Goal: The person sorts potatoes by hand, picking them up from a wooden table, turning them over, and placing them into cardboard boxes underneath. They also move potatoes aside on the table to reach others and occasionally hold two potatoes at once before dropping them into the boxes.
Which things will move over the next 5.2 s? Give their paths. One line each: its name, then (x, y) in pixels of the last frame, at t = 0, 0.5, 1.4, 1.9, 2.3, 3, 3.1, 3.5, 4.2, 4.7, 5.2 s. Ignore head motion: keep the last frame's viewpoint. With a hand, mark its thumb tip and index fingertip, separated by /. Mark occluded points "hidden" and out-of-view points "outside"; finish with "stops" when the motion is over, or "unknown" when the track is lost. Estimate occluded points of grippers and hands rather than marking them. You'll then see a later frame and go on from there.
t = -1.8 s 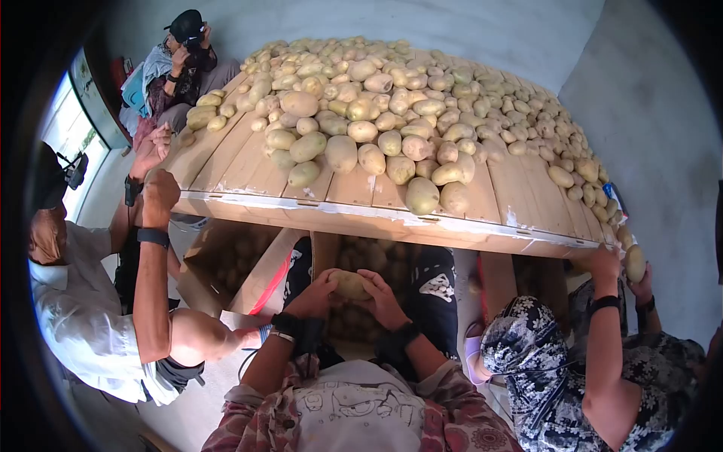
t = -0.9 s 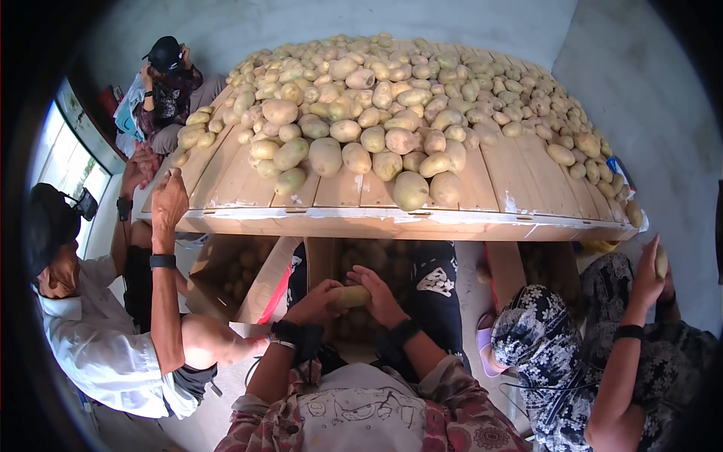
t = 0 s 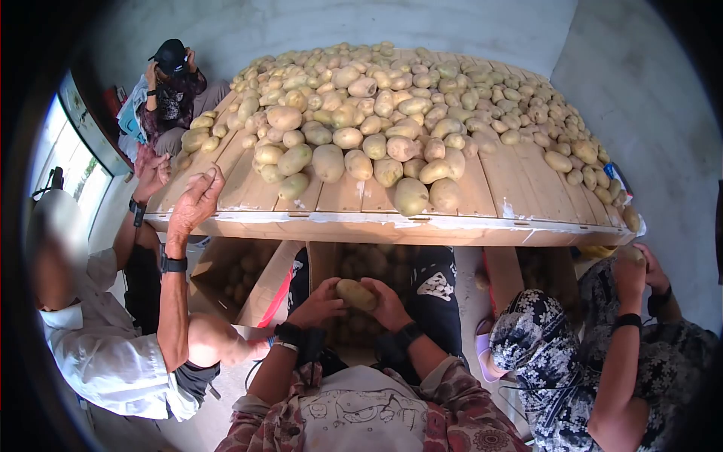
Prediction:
large potato with a rotten end: (361, 87) (361, 87) (361, 87) (396, 71) (338, 148) (297, 245) (285, 255) (244, 250) (220, 301) (201, 438) hidden
left hand: (342, 301)/(342, 281) (333, 292)/(331, 261) (319, 284)/(332, 270) (321, 290)/(333, 277) (280, 238)/(278, 211) (284, 258)/(280, 238) (269, 275)/(261, 249) (208, 287)/(190, 250) (172, 394)/(143, 326) (187, 444)/(186, 438) (300, 446)/(304, 446)
right hand: (377, 282)/(362, 279) (371, 239)/(366, 220) (362, 93)/(351, 77) (352, 44)/(354, 50) (309, 117)/(282, 126) (349, 271)/(342, 267) (371, 282)/(363, 278) (379, 272)/(371, 270) (378, 289)/(371, 287) (382, 289)/(378, 296) (380, 291)/(380, 299)

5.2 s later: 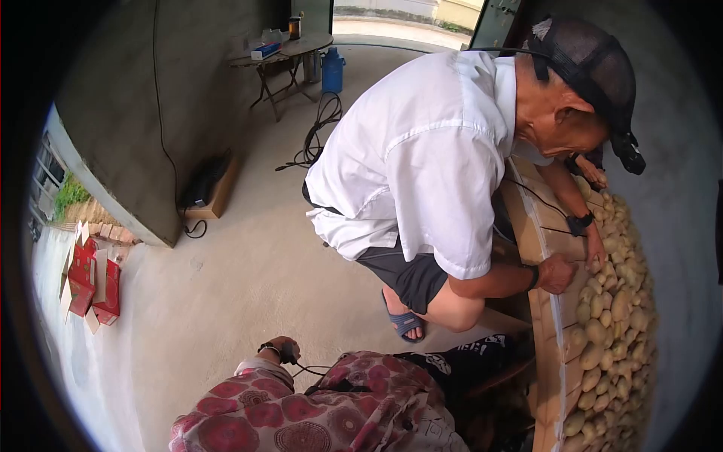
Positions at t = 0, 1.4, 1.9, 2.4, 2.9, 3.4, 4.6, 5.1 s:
small elongated yellow potato: (592, 432) (592, 432) (592, 432) (592, 432) (599, 432) (497, 423) (499, 413) (502, 412)
left hand: (293, 343)/(295, 348) (437, 314)/(461, 293) (508, 417)/(520, 413) (513, 402)/(514, 403) (515, 399)/(516, 398) (507, 412)/(508, 411) (514, 392)/(503, 409) (516, 413)/(514, 414)
right hand: (490, 416)/(485, 420) (478, 417)/(480, 414) (508, 423)/(504, 420) (591, 449)/(597, 451) (598, 429)/(606, 435) (516, 420)/(511, 416) (515, 424)/(513, 415) (508, 420)/(501, 409)

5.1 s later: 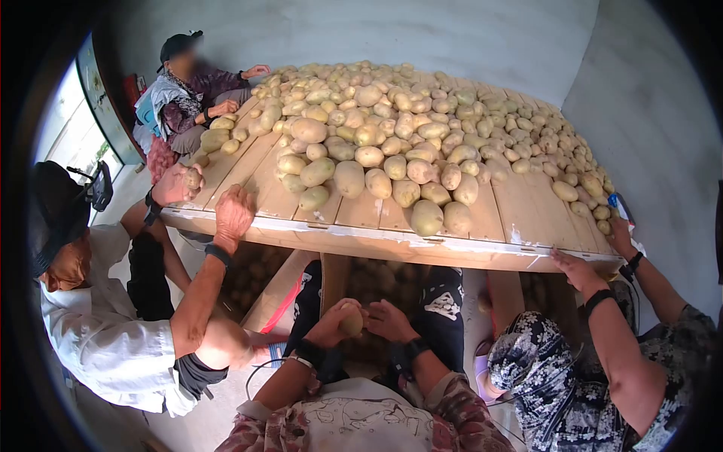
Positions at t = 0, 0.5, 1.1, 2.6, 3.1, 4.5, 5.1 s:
small elongated yellow potato: (351, 322) (380, 317) (414, 301) hidden hidden hidden hidden
plump tan potato: (458, 218) (458, 218) (458, 218) (458, 218) (472, 221) (371, 311) (365, 315)
left hand: (355, 309)/(360, 308) (359, 307)/(361, 298) (334, 302)/(338, 290) (332, 297)/(333, 294) (333, 301)/(334, 297) (368, 310)/(366, 299) (347, 300)/(360, 298)
right hand: (385, 299)/(369, 303) (373, 311)/(370, 306) (424, 288)/(412, 288) (459, 227)/(474, 202) (464, 228)/(474, 211) (394, 301)/(376, 301) (384, 311)/(370, 305)

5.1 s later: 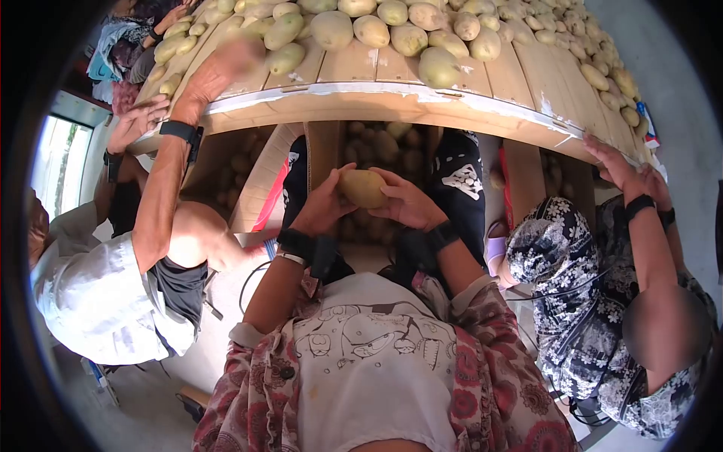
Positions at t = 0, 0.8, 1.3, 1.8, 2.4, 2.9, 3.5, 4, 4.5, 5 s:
plump tan potato: (363, 188) (366, 198) (361, 195) (354, 189) (357, 195) (365, 204) (364, 202) (363, 204) (359, 194) (361, 188)
left hand: (337, 169)/(355, 166) (352, 182)/(368, 180) (354, 181)/(366, 179) (338, 174)/(352, 174) (344, 179)/(356, 179) (352, 192)/(365, 192) (346, 189)/(363, 188) (346, 189)/(364, 191) (341, 181)/(357, 182) (353, 190)/(356, 172)
right hand: (385, 180)/(368, 174) (404, 169)/(381, 168) (401, 193)/(386, 183) (624, 167)/(628, 157) (665, 209)/(667, 206) (668, 205)/(673, 211) (616, 201)/(623, 193) (609, 184)/(605, 168) unknown

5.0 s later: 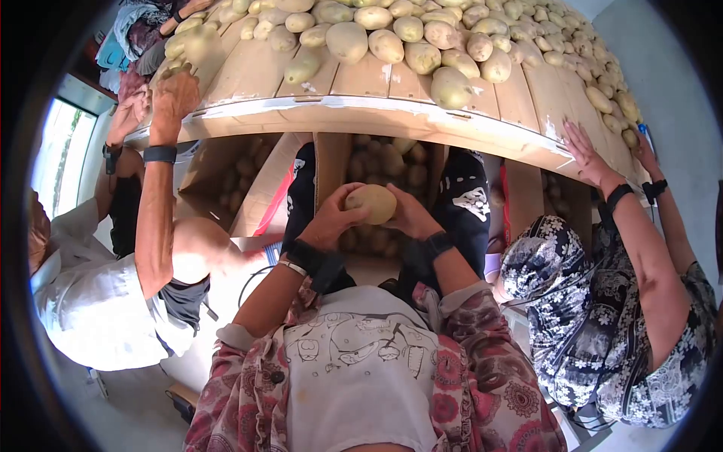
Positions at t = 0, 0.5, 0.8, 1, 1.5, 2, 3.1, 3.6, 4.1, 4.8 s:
plump tan potato: (371, 205) (386, 197) (386, 199) (387, 202) (385, 211) stops
left hand: (366, 208)/(367, 190) (368, 200)/(374, 174) (361, 202)/(368, 153) unknown
right hand: (398, 178)/(377, 186) (395, 174)/(377, 179) (392, 183)/(375, 186) (391, 187)/(375, 188) (388, 194)/(379, 193) (387, 195)/(379, 195) (384, 196)/(376, 193) stops

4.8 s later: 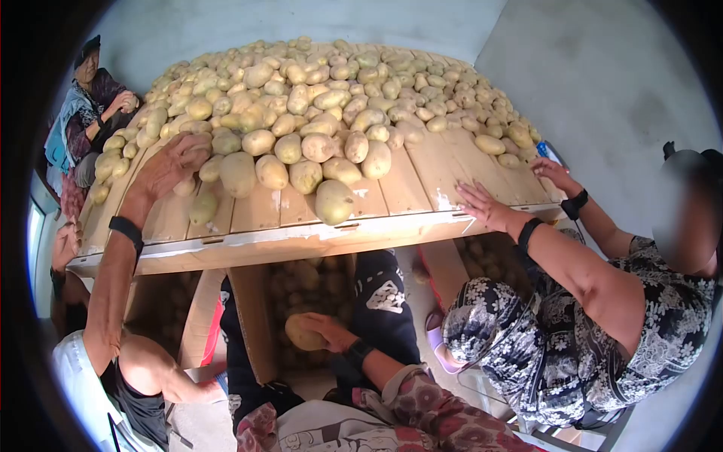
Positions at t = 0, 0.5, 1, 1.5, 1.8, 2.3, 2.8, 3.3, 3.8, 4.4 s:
plump tan potato: (306, 331) (307, 322) (306, 316) (307, 319) (308, 319) (285, 311) (277, 331) (304, 335) (285, 329) (279, 327)
left hand: (187, 173)/(203, 159) (162, 189)/(172, 182) (154, 201)/(159, 189) (154, 212)/(160, 202) (140, 219)/(147, 209) (161, 338)/(172, 309) (290, 348)/(282, 319) (263, 321)/(275, 307) (265, 313)/(294, 321) (263, 319)/(279, 312)
right hand: (300, 320)/(292, 317) (307, 309)/(297, 308) (314, 300)/(299, 303) (313, 301)/(298, 304) (312, 302)/(298, 303) (298, 291)/(276, 297) (317, 301)/(297, 302) (308, 308)/(292, 321) (314, 306)/(296, 305) (333, 295)/(320, 299)

